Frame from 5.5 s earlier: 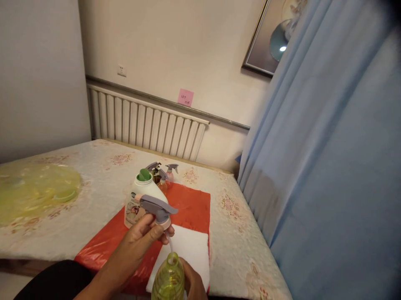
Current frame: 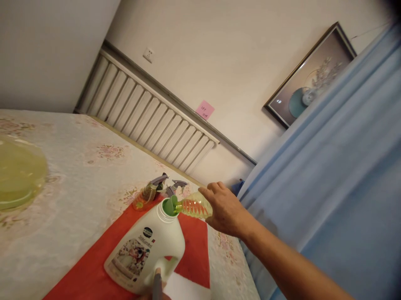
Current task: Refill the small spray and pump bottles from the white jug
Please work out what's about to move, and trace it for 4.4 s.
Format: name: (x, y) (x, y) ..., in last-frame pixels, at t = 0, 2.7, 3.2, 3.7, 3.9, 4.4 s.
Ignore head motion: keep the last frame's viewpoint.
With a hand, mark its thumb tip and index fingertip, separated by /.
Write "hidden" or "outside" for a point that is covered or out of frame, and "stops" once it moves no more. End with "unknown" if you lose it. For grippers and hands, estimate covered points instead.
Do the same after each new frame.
ribbed yellow spray bottle body: (196, 206) (212, 265) outside outside outside outside
grey spray head with peach trigger and tube: hidden hidden (188, 262) (191, 261) (188, 261) (198, 283)
right hand: (214, 214)/(198, 193) (209, 293)/(211, 247) outside/(211, 290) outside outside outside

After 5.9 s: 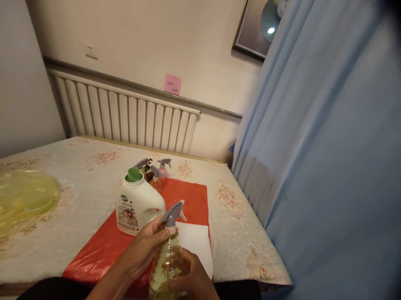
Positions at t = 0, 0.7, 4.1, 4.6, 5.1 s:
ribbed yellow spray bottle body: (168, 271) (167, 274) (162, 193) stops
grey spray head with peach trigger and tube: (173, 214) (173, 218) (161, 181) stops
left hand: (174, 229)/(177, 221) (171, 229)/(176, 222) (179, 220)/(182, 231) stops
right hand: (166, 295)/(164, 256) (172, 293)/(163, 261) (202, 223)/(200, 240) stops

